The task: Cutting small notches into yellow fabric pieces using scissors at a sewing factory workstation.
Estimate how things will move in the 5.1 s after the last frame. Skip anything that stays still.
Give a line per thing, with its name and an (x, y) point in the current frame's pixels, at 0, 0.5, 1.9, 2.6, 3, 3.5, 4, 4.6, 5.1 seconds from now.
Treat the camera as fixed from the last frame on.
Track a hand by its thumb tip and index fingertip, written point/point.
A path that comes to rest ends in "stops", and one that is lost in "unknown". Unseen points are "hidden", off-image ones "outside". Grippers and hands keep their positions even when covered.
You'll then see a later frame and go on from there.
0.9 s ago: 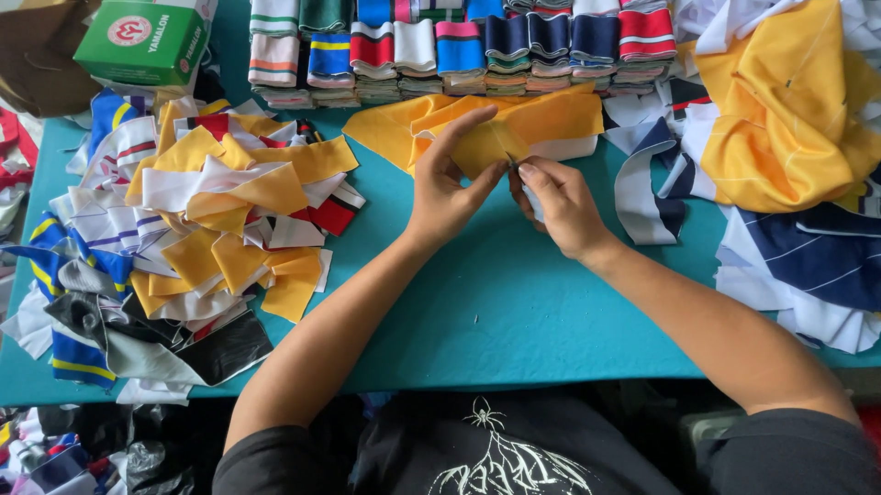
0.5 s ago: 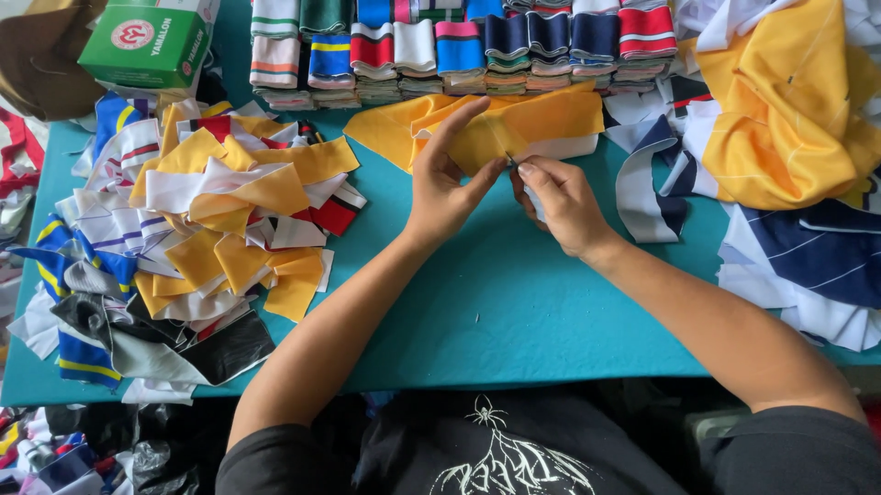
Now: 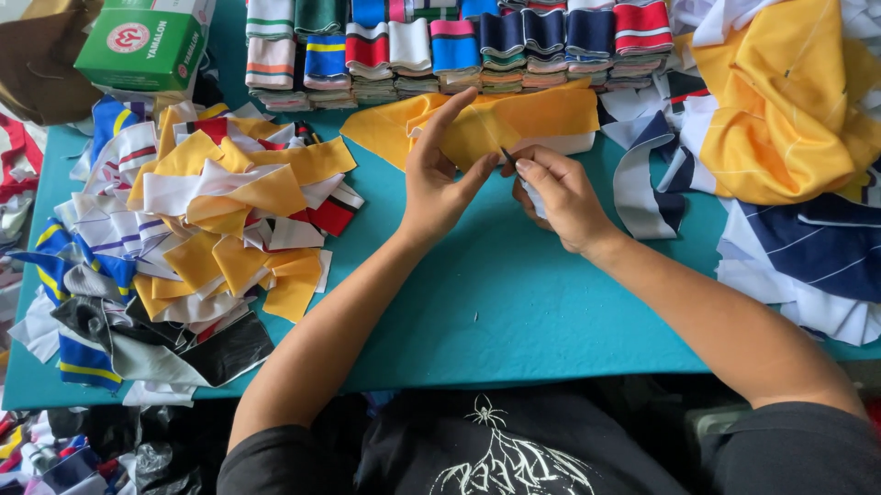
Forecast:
yellow fabric piece with white edge: (480, 129) (482, 133) (488, 135) (489, 135) (493, 139) (489, 132) (490, 138) stops
left hand: (498, 155)/(471, 93) (506, 165)/(482, 100) (505, 164)/(493, 100) (508, 164)/(488, 93) (517, 175)/(501, 103) (497, 153)/(487, 100) (510, 166)/(493, 102) (512, 172)/(496, 104) (519, 178)/(505, 106)
right hand: (521, 161)/(503, 175) (521, 164)/(515, 179) (527, 156)/(518, 188) (526, 155)/(524, 189) (528, 154)/(521, 183) (526, 156)/(519, 183) (530, 153)/(519, 185) (527, 146)/(527, 185) (531, 147)/(534, 185)

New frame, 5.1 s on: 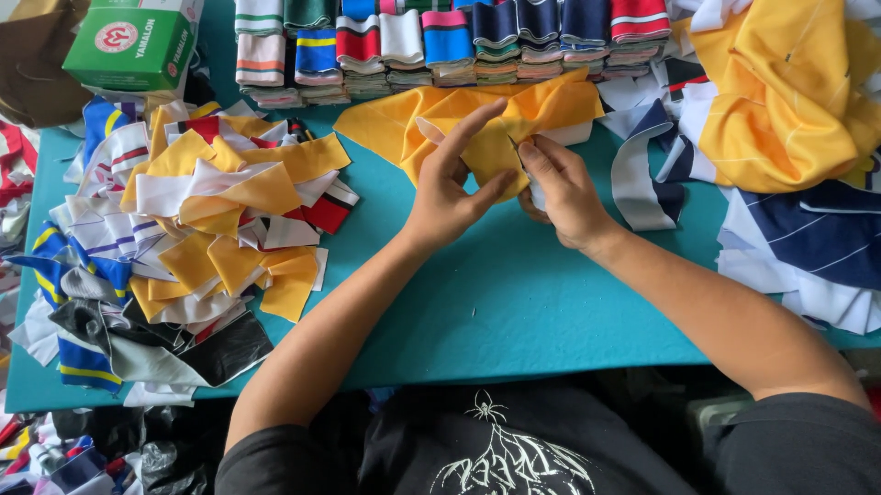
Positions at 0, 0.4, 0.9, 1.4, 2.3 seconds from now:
yellow fabric piece with white edge: (489, 135) (487, 135) (482, 134) (480, 133) (466, 119)
small white-handled snip scissors: (527, 173) (528, 173) (525, 177) (528, 174) (549, 110)
left hand: (515, 171)/(498, 97) (514, 174)/(499, 97) (505, 166)/(481, 84) (504, 159)/(475, 80) (451, 127)/(470, 80)
right hand: (526, 138)/(530, 178) (523, 139)/(533, 177) (523, 138)/(518, 176) (525, 134)/(522, 176) (531, 136)/(526, 119)

